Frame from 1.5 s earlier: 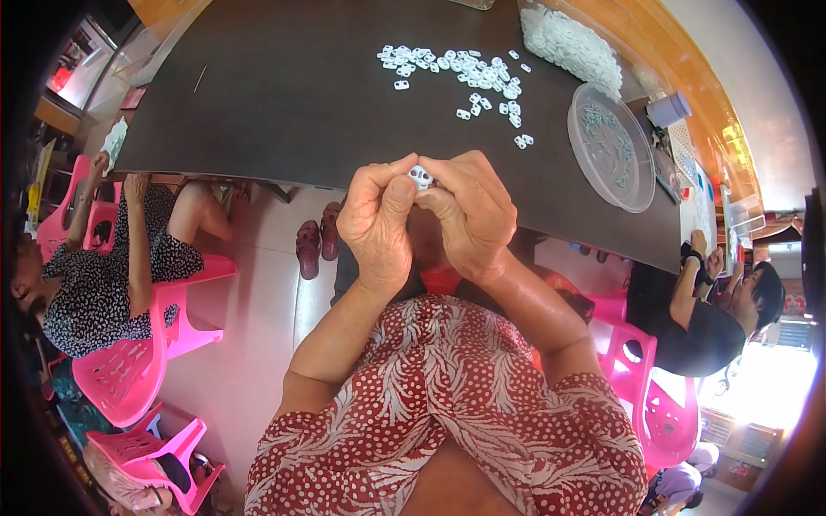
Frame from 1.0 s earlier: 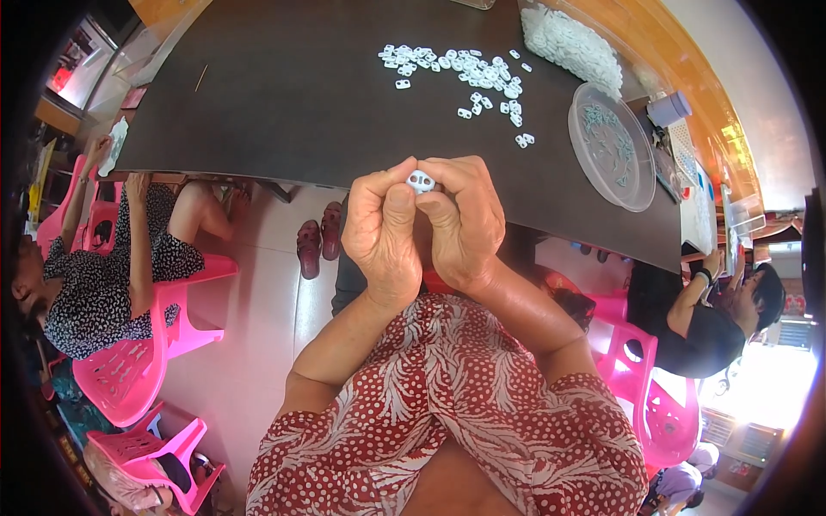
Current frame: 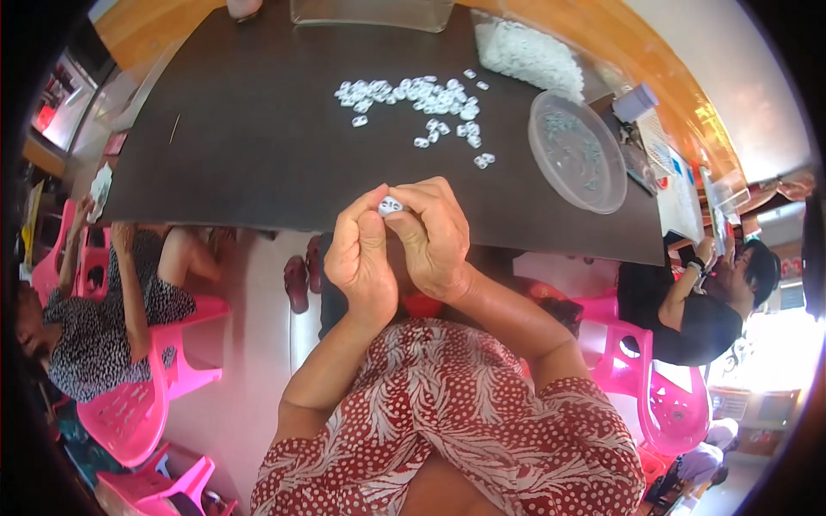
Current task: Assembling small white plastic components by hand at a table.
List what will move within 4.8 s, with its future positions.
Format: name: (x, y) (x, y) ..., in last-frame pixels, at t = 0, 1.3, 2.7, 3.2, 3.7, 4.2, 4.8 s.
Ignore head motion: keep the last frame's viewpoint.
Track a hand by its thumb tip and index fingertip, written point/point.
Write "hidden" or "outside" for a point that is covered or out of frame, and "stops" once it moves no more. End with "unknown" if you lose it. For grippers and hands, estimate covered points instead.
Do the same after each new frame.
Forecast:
white plastic base piece: hidden hidden (404, 173) (419, 201) (415, 208) (409, 211) (408, 210)
left hand: (372, 214)/(378, 191) (411, 144)/(406, 135) (409, 176)/(408, 171) (420, 201)/(422, 196) (418, 208)/(420, 206) (409, 216)/(410, 211) (408, 215)/(404, 210)
right hand: (392, 212)/(400, 194) (572, 133)/(566, 123) (565, 157)/(568, 155) (444, 210)/(440, 196) unknown

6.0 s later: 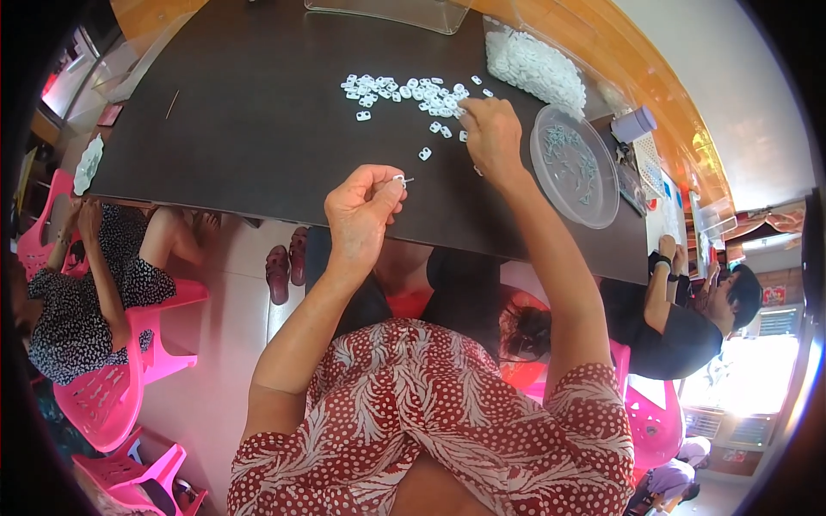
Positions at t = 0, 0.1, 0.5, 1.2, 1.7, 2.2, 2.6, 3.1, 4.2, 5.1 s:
white plastic base piece: (399, 179) (399, 180) (399, 182) (397, 180) (399, 182) (393, 190) (387, 195) (383, 198) (387, 204) (381, 210)
small metal pin: (409, 179) (408, 180) (409, 182) (407, 180) (409, 182) (403, 190) (396, 196) hidden hidden hidden
white two-hole plastic cover: hidden hidden hidden (443, 175) (430, 179) (415, 179) (404, 183) (395, 186) (390, 195) (381, 205)
left hand: (398, 182)/(402, 176) (399, 183)/(401, 176) (399, 183)/(401, 177) (397, 181)/(399, 176) (398, 182)/(401, 177) (395, 192)/(393, 179) (390, 196)/(389, 188) (387, 199)/(386, 190) (375, 195)/(383, 183) (366, 214)/(372, 197)
right hand: (463, 118)/(460, 108) (462, 110)/(457, 100) (451, 109)/(456, 105) (455, 175)/(456, 164) (437, 187)/(443, 182) (424, 185)/(422, 172) (415, 188)/(410, 178) (404, 193)/(403, 183) (391, 215)/(394, 191) (382, 220)/(389, 197)

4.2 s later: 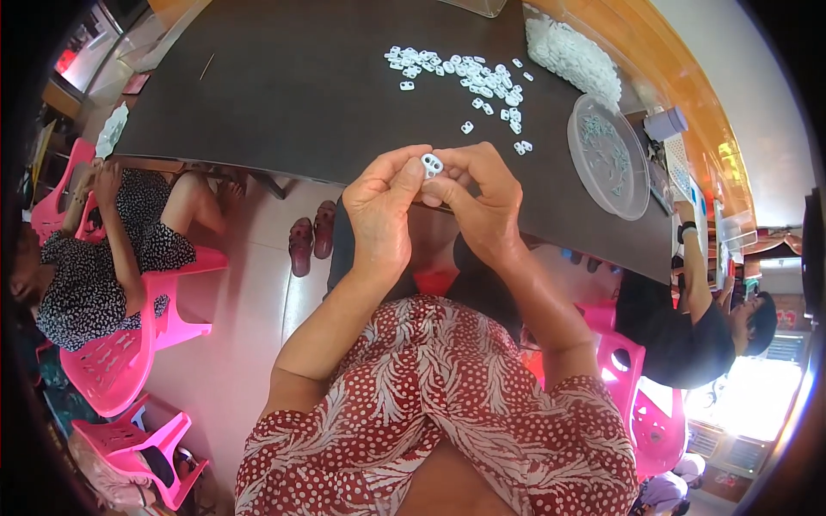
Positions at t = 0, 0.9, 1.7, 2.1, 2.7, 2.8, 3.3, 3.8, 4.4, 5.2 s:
white two-hole plastic cover: (432, 163) (424, 171) (428, 183) (436, 168) (623, 36) (622, 35) (615, 36) (582, 65) (516, 127) (617, 186)
white plastic base piece: (467, 126) (467, 126) (467, 126) (467, 126) (467, 126) (467, 126) (478, 135) (483, 140) (487, 144) hidden
left hand: (418, 161)/(426, 150) (409, 178)/(415, 163) (414, 184)/(419, 176) (418, 167)/(427, 164) (456, 130)/(461, 122) (452, 131)/(458, 125) (468, 136)/(469, 126) (474, 140)/(470, 133) (478, 143)/(475, 135) (490, 181)/(492, 167)
right hand: (432, 183)/(437, 159) (423, 187)/(433, 164) (422, 188)/(435, 172) (433, 175)/(445, 162) (623, 37)/(625, 33) (621, 32)/(623, 30) (618, 33)/(620, 31) (615, 28)/(613, 19) (528, 133)/(525, 129) (622, 187)/(616, 186)

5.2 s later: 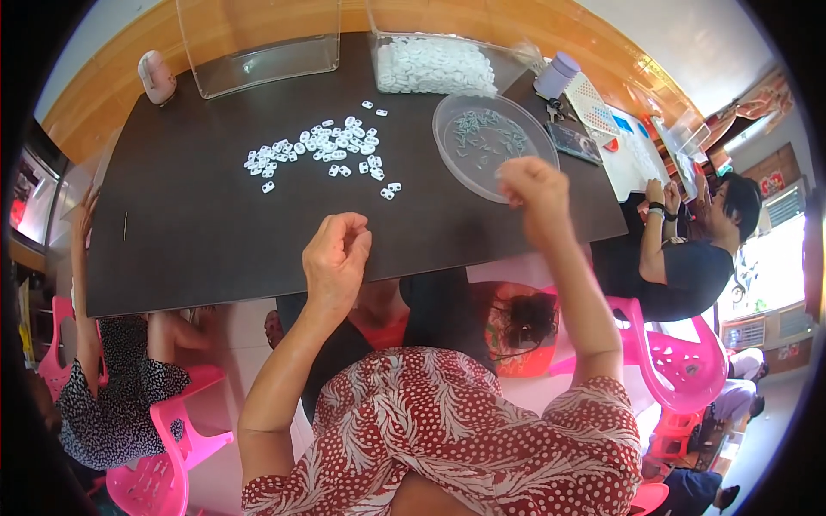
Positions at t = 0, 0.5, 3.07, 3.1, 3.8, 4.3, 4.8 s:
white two-hole plastic cover: (499, 174) (518, 160) hidden hidden hidden hidden hidden
left hand: (366, 237)/(361, 223) (355, 233)/(354, 225) (372, 214)/(372, 211) (371, 216)/(370, 213) (341, 244)/(346, 245) (338, 252)/(340, 253) (334, 257)/(338, 259)
right hand: (504, 173)/(499, 175) (528, 164)/(525, 152) (469, 150)/(471, 151) (471, 150)/(473, 150) (367, 244)/(361, 231) (355, 251)/(350, 239) (352, 254)/(346, 244)

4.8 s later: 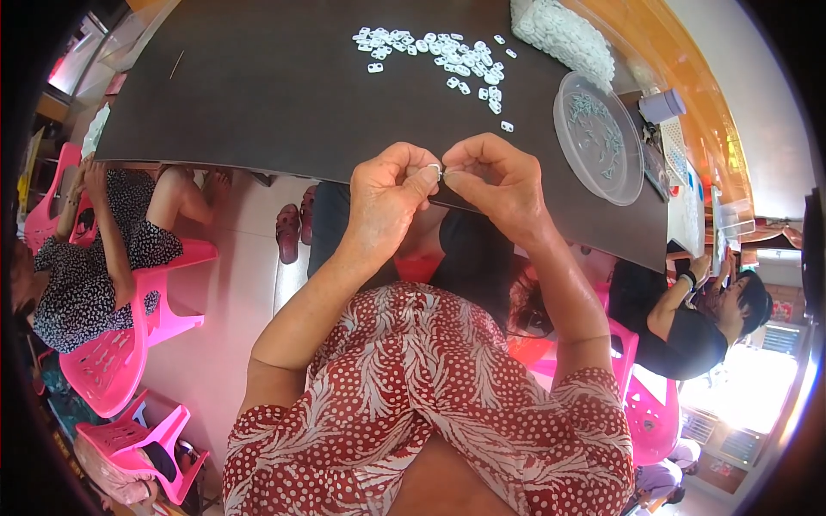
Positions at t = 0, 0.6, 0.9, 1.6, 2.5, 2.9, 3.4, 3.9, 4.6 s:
white plastic base piece: (435, 170) (427, 170) (421, 169) (414, 162) (408, 151) (409, 134) stops
small metal pin: (444, 171) (436, 171) hidden hidden (419, 149) (418, 131) stops
white two-hole plastic cover: hidden hidden hidden hidden hidden hidden hidden (461, 74) (438, 116)
left hand: (435, 170)/(438, 174) (426, 171)/(426, 176) (423, 170)/(423, 173) (412, 166)/(417, 167) (406, 150)/(414, 146) (406, 133)/(413, 122) (405, 137)/(413, 125) unknown
right hand: (455, 175)/(452, 162) (442, 180)/(440, 163) (436, 177)/(434, 163) (428, 163)/(428, 164) (448, 134)/(445, 136) (491, 78)/(487, 68) (478, 72)/(479, 63) (467, 77)/(472, 73) (448, 118)/(443, 107)

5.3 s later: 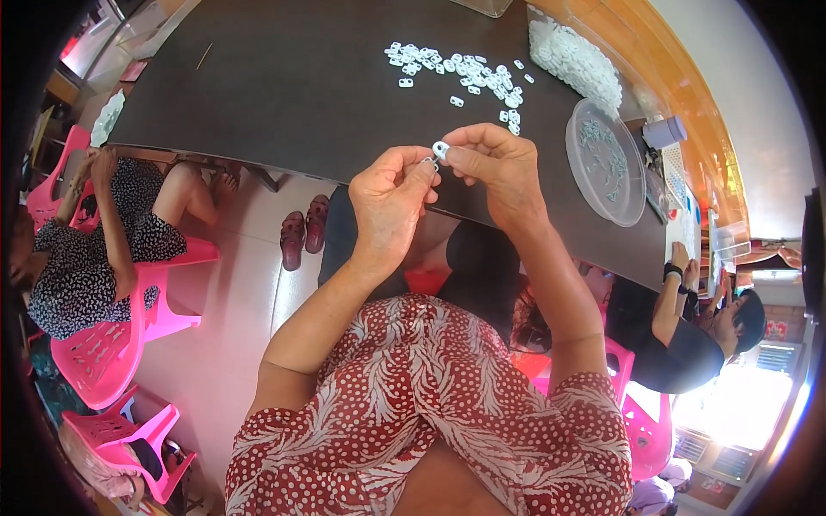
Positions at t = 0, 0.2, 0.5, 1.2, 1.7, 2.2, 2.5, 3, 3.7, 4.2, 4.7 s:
white plastic base piece: (430, 164) (429, 163) (426, 166) (428, 161) (434, 169) (431, 173) (426, 176) (421, 177) (419, 190) hidden hidden
white two-hole plastic cover: (441, 150) (439, 151) (436, 153) (430, 154) (436, 161) (432, 167) (426, 171) (421, 171) (420, 186) (457, 173) hidden
left hand: (430, 164)/(436, 155) (429, 165)/(433, 153) (429, 170)/(430, 150) (424, 162)/(429, 142) (421, 163)/(428, 149) (423, 172)/(427, 151) (415, 174)/(421, 157) (406, 173)/(413, 158) (404, 190)/(414, 175) (437, 170)/(448, 163) (467, 151)/(474, 139)
right hand: (451, 151)/(448, 140) (446, 154)/(445, 143) (446, 156)/(443, 147) (433, 179)/(433, 153) (439, 181)/(442, 154) (438, 185)/(440, 157) (432, 187)/(436, 160) (419, 189)/(433, 164) (409, 193)/(430, 176) (464, 180)/(470, 171) (639, 94)/(638, 90)

